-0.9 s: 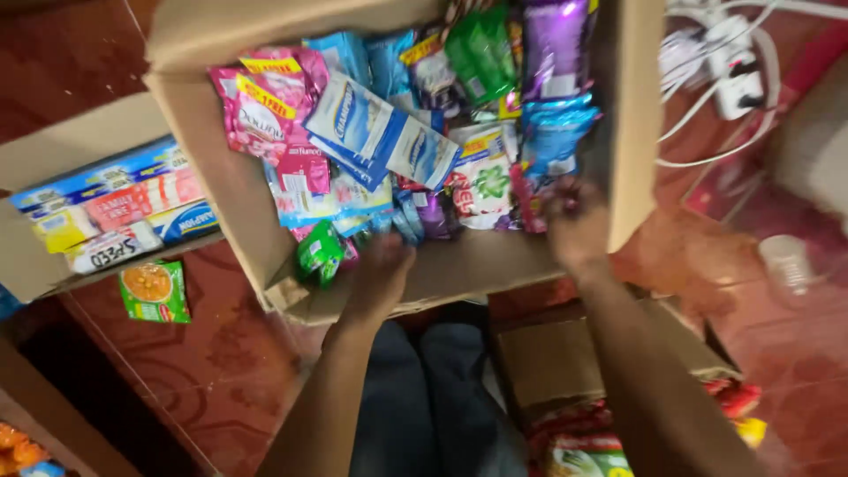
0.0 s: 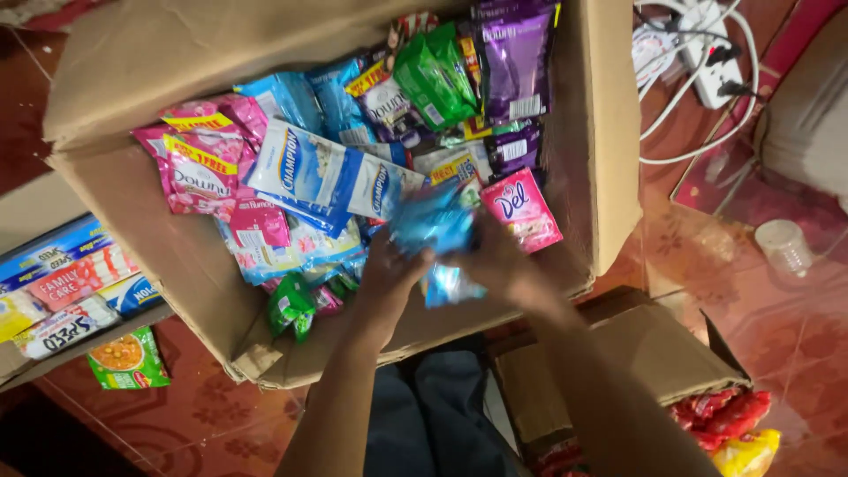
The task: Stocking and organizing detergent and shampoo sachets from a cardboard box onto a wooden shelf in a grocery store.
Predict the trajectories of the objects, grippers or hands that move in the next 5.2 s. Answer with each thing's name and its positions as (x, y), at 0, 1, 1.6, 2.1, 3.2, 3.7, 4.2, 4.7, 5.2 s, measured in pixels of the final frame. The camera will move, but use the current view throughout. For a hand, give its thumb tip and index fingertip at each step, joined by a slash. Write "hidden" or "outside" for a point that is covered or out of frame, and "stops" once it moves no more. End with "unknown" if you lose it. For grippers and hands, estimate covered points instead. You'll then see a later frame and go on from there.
blue Downy sachet bundle: (437, 238) (395, 319) (396, 330) (361, 345) hidden hidden hidden hidden hidden
purple Downy sachet bundle: (515, 61) (444, 211) (428, 228) (443, 285) hidden hidden hidden hidden hidden
left hand: (427, 251)/(408, 225) (379, 292)/(384, 274) (386, 303)/(386, 283) (368, 325)/(353, 293) unknown
right hand: (445, 257)/(452, 227) (454, 238)/(462, 223) (424, 253)/(433, 228) (447, 268)/(448, 254) unknown

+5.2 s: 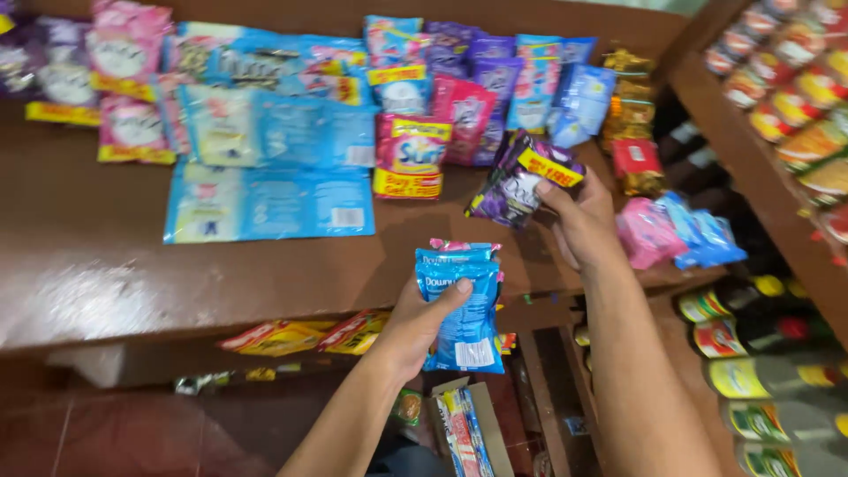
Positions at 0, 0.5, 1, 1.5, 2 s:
blue Downy sachet bundle: (460, 309) (261, 298) outside outside (1, 283)
purple Downy sachet bundle: (525, 182) (175, 92) outside (5, 64) outside
left hand: (467, 284)/(470, 264) (249, 270)/(273, 246) outside outside outside
right hand: (540, 184)/(547, 157) (207, 85)/(212, 59) (16, 93)/(43, 77) (22, 64)/(49, 50) (24, 168)/(39, 169)

